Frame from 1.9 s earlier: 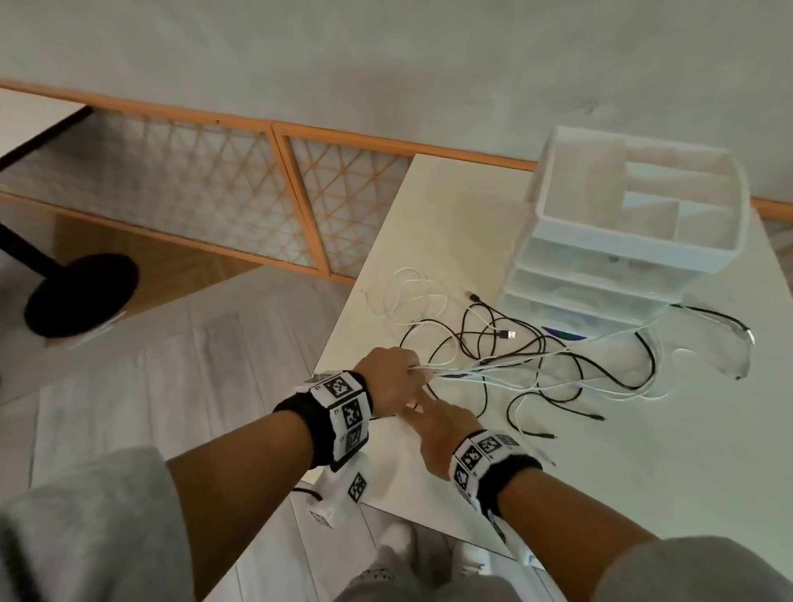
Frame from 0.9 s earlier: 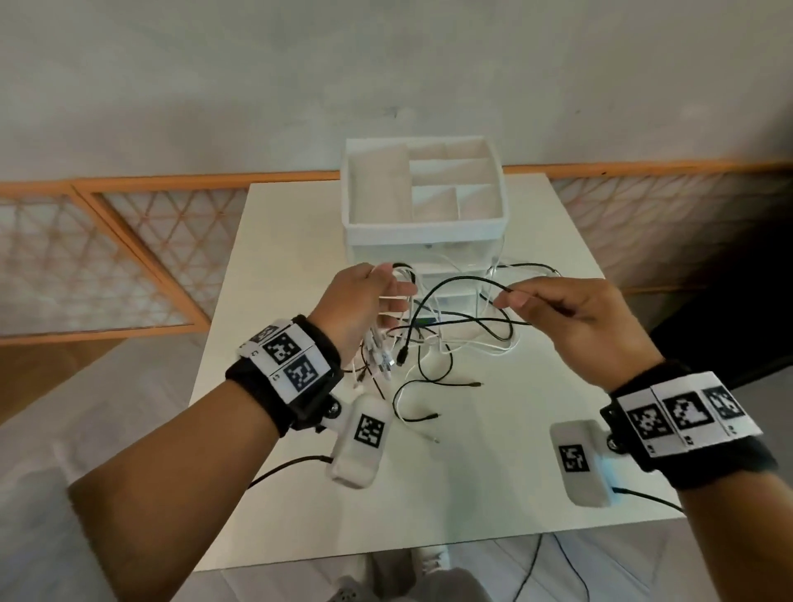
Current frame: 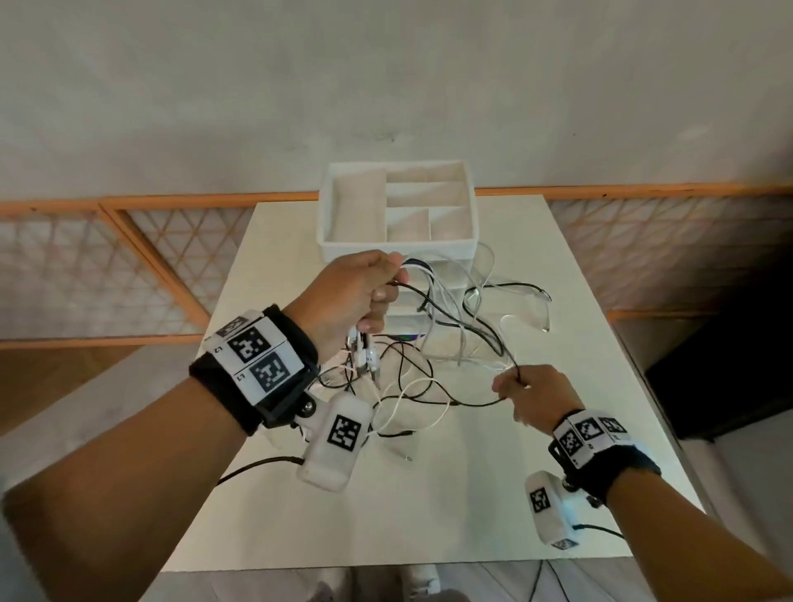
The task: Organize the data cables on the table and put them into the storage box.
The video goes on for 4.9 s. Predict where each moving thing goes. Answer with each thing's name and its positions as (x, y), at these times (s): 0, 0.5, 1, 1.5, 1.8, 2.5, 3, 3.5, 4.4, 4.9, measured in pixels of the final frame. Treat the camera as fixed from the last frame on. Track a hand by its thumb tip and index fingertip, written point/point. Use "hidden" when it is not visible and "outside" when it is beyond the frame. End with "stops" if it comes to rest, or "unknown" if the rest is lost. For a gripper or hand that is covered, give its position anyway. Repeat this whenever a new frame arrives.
bundle of black and white data cables: (421, 341) (362, 365) (302, 370) (338, 350) (357, 367) (364, 366) (363, 358) (373, 372) (353, 362) (350, 340)
left hand: (398, 256)/(404, 280) (287, 304)/(290, 318) (265, 302)/(265, 314) (327, 250)/(335, 268) (306, 298)/(307, 317) (304, 324)/(302, 344) (357, 314)/(356, 333) (294, 394)/(304, 397) (304, 345)/(298, 368) (289, 254)/(298, 272)
right hand: (501, 382)/(494, 395) (491, 228)/(473, 253) (387, 219)/(359, 184) (377, 230)/(341, 203) (489, 221)/(478, 218) (529, 195)/(529, 187) (361, 345)/(380, 313) (463, 348)/(463, 329) (410, 336)/(399, 337) (407, 281)/(393, 276)

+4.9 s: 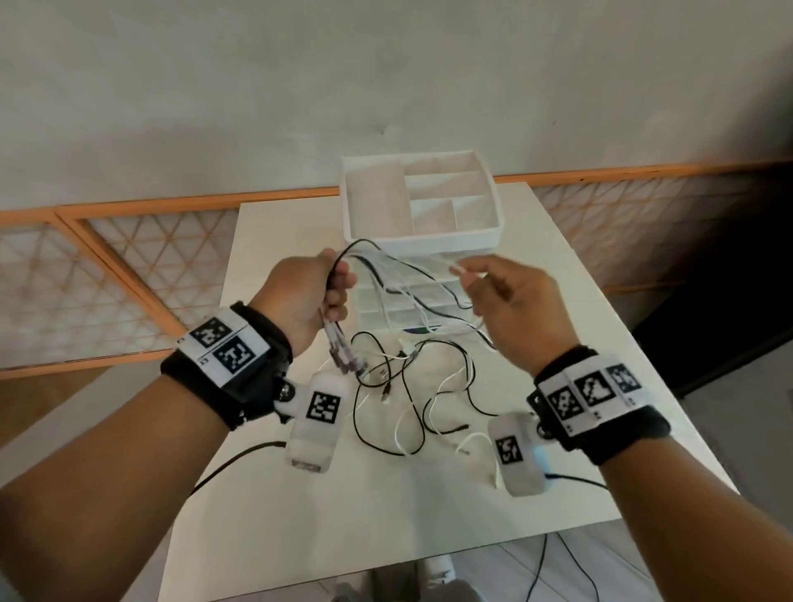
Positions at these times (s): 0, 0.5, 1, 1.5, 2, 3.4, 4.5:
bundle of black and white data cables: (409, 335) (420, 330) (423, 337) (428, 347) (413, 356) (423, 359) (423, 287)
left hand: (331, 253)/(346, 270) (379, 280)/(393, 298) (352, 280)/(362, 314) (353, 308)/(351, 342) (399, 316)/(368, 352) (344, 361)/(348, 387) (357, 260)/(337, 277)
right hand: (465, 271)/(451, 268) (457, 239)/(450, 242) (526, 283)/(528, 296) (535, 248)/(538, 227) (420, 371)/(425, 377) (397, 455)/(399, 449) (491, 335)/(502, 352)

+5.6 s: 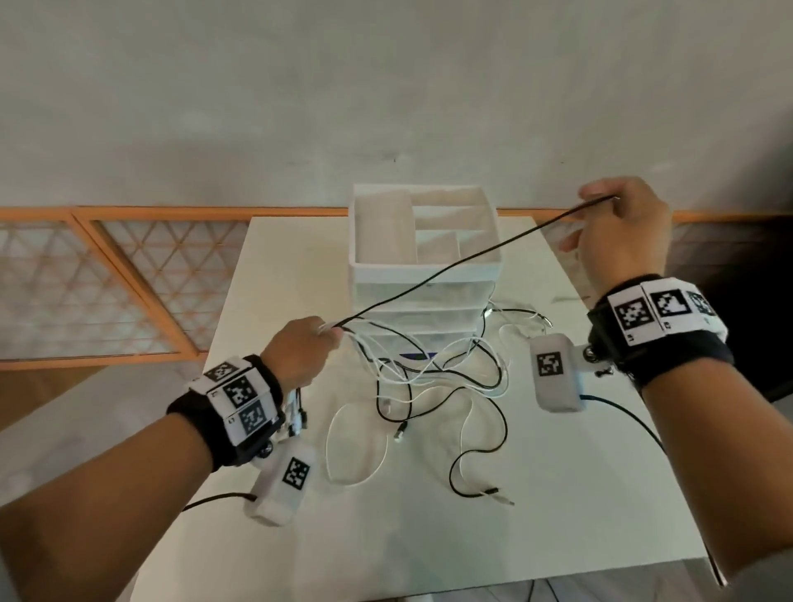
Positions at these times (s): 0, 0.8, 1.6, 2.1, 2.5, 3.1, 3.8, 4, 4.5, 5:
bundle of black and white data cables: (428, 362) (435, 371) (419, 377) (435, 376) (436, 383) (445, 377) (435, 392) (428, 372) (428, 353) (421, 353)
left hand: (337, 330)/(332, 346) (357, 329)/(364, 357) (403, 349)/(410, 368) (332, 404)/(340, 422) (350, 445)/(341, 445) (367, 451)/(357, 444) (386, 449)/(368, 442) (384, 388)/(373, 397) (402, 369)/(394, 374) (412, 346)/(410, 359)
right hand: (599, 210)/(579, 192) (530, 315)/(509, 286) (390, 399)/(400, 374) (423, 418)/(410, 400) (424, 448)/(406, 440) (423, 398)/(416, 386) (443, 379)/(438, 382) (452, 367)/(453, 387) (396, 372)/(398, 383) (412, 386)/(403, 397)

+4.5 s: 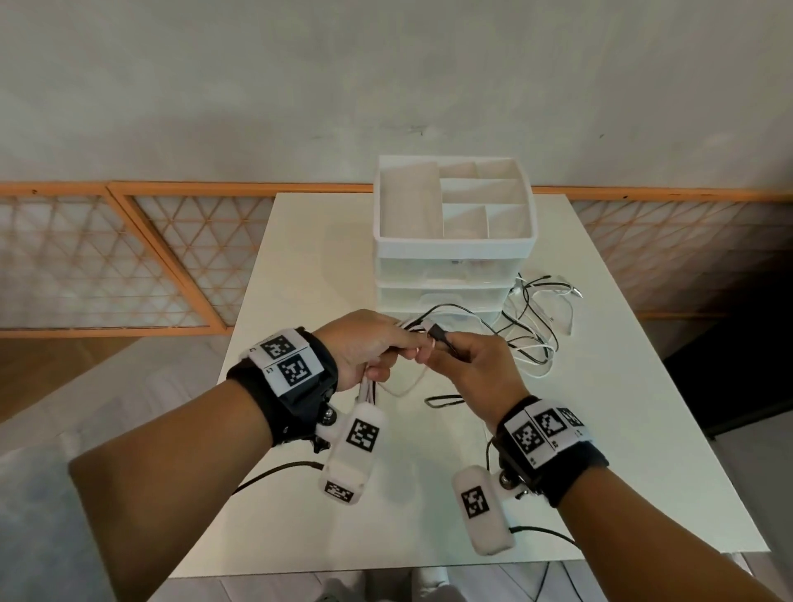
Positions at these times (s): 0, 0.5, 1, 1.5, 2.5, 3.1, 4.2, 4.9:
bundle of black and white data cables: (452, 329) (445, 329) (439, 319) (443, 310) (439, 339) (450, 308) (433, 320) (450, 344)
left hand: (426, 344)/(417, 349) (436, 321)/(434, 334) (393, 308)/(381, 315) (397, 298)/(391, 303) (423, 328)/(415, 343) (389, 243)/(367, 279) (423, 281)/(405, 323) (408, 335)/(399, 356)
right hand: (419, 348)/(421, 359) (435, 362)/(426, 373) (449, 414)/(467, 410) (461, 390)/(474, 383) (405, 377)/(433, 358) (541, 342)/(551, 359) (408, 349)/(426, 288) (450, 367)/(460, 303)

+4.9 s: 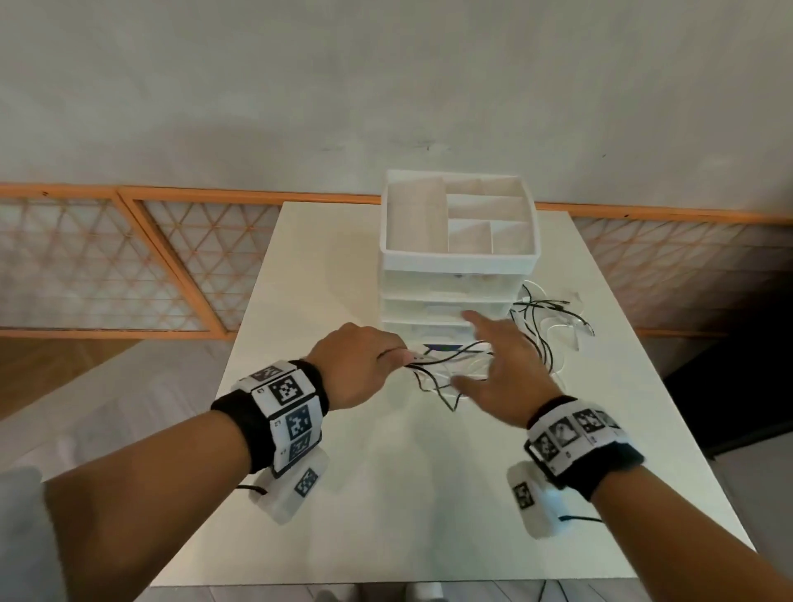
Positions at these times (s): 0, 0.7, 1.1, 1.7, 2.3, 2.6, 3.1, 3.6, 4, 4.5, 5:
bundle of black and white data cables: (452, 357) (503, 373) (445, 378) (428, 353) (427, 359) (436, 364) (432, 346) (437, 343) (428, 356) (432, 364) (432, 367)
left hand: (411, 348)/(401, 368) (431, 399)/(433, 416) (423, 379)/(425, 390) (400, 275)/(416, 321) (410, 315)/(406, 330) (434, 322)/(426, 336) (442, 356)/(420, 286) (434, 321)/(432, 312) (417, 295)/(423, 320) (391, 335)/(402, 352) (405, 304)/(407, 361)
right hand: (451, 380)/(463, 317) (415, 418)/(402, 381) (410, 396)/(408, 363) (442, 341)/(420, 325) (440, 341)/(422, 335) (434, 335)/(421, 365) (425, 353)/(406, 328) (430, 362)/(408, 345) (421, 363)/(409, 360) (437, 351)/(431, 355) (401, 351)/(392, 351)

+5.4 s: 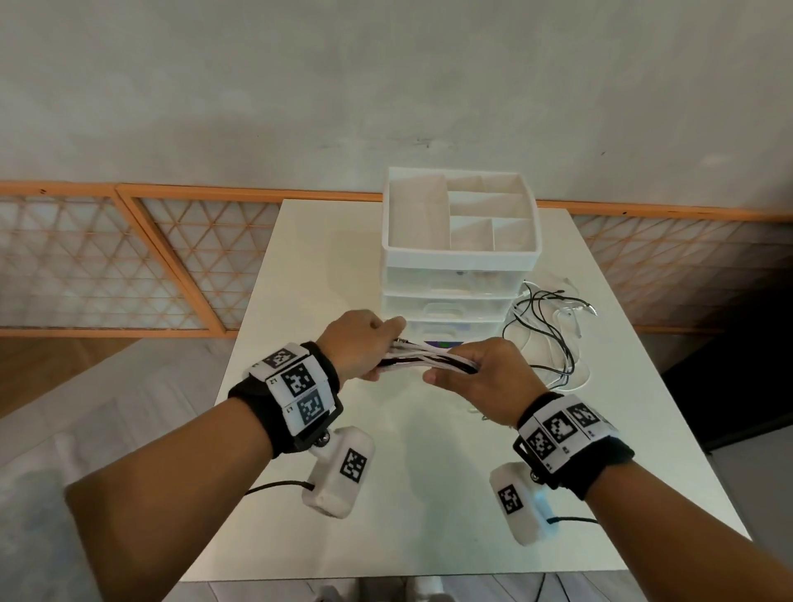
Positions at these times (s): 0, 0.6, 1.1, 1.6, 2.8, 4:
bundle of black and white data cables: (436, 356) (479, 354) (475, 309) (455, 257) (474, 323) (478, 273)
left hand: (404, 316)/(395, 342) (459, 334)/(422, 358) (416, 255)/(400, 284) (351, 164)/(356, 188) (428, 256)/(411, 282) (369, 170)/(368, 212)
right hand: (428, 373)/(449, 384) (473, 370)/(490, 363) (532, 352)/(546, 369) (558, 363)/(553, 369) (511, 286)/(510, 249) (576, 316)/(575, 343)

